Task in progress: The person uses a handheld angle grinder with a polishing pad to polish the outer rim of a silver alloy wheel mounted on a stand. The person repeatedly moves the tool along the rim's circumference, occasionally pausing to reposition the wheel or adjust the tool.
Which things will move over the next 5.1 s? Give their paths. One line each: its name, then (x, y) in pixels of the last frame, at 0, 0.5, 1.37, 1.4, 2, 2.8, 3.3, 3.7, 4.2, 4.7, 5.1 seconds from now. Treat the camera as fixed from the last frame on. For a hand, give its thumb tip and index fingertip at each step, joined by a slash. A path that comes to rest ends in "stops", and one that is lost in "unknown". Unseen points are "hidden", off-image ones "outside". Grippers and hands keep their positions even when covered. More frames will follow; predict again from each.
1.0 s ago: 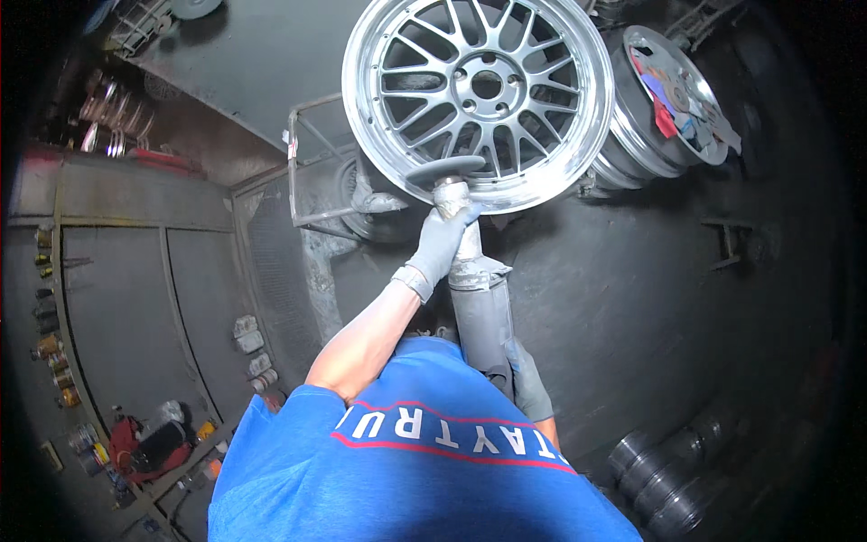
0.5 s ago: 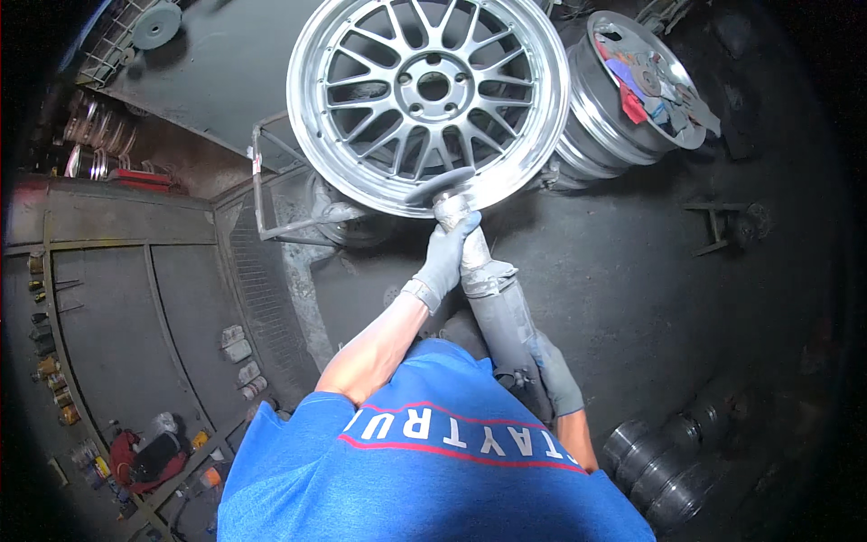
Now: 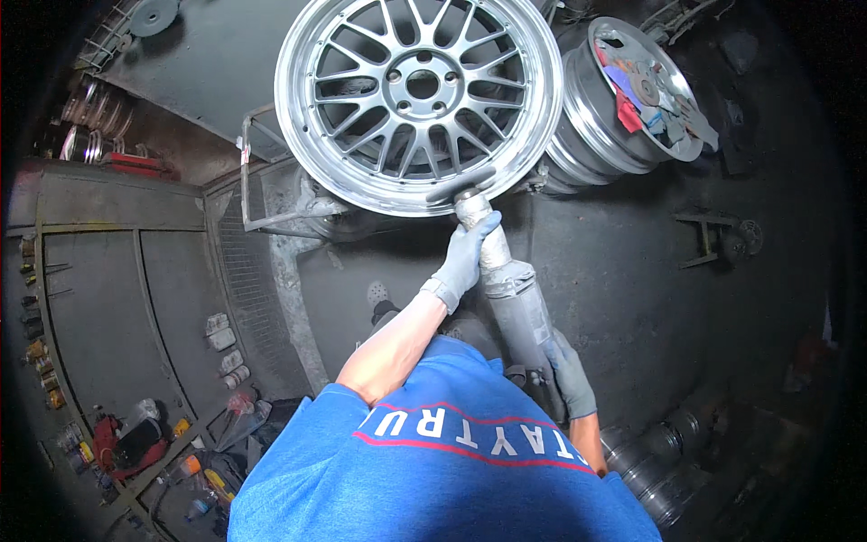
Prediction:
gray angle grinder with polishing disc: (509, 286) (437, 283) (592, 229) (590, 232) (458, 291) (418, 280) (416, 300) (399, 299) (452, 290) (546, 263) (523, 274)
left hand: (494, 216)/(489, 214) (426, 214)/(420, 210) (552, 166)/(563, 172) (548, 169)/(559, 175) (455, 220)/(454, 220) (375, 255)/(372, 243) (370, 289)/(365, 278) (371, 274)/(373, 265) (433, 224)/(430, 224) (521, 189)/(522, 196) (503, 200)/(509, 212)
right hand: (545, 341)/(540, 328) (477, 340)/(465, 331) (642, 285)/(644, 268) (638, 290)/(639, 273) (487, 354)/(479, 344) (549, 87)/(562, 86) (524, 46)/(540, 47) (483, 227)/(492, 218) (488, 343)/(486, 324) (590, 326)/(584, 305) (556, 349)/(553, 328)

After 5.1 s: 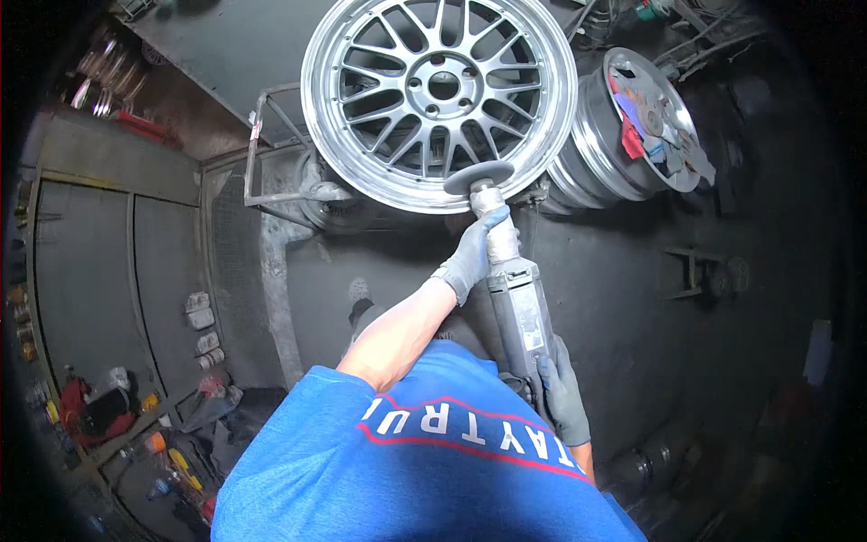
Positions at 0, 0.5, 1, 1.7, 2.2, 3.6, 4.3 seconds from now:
gray angle grinder with polishing disc: (515, 282) (436, 293) (525, 284) (491, 292) (431, 284) (455, 284) (469, 296)
left hand: (503, 209)/(507, 221) (447, 220)/(445, 223) (512, 212)/(514, 218) (482, 219)/(481, 224) (430, 208)/(425, 207) (447, 212)/(442, 211) (473, 220)/(474, 229)
right hand: (542, 357)/(539, 338) (458, 368)/(453, 352) (557, 344)/(552, 331) (522, 355)/(519, 339) (460, 345)/(449, 334) (492, 343)/(482, 331) (488, 368)/(494, 352)

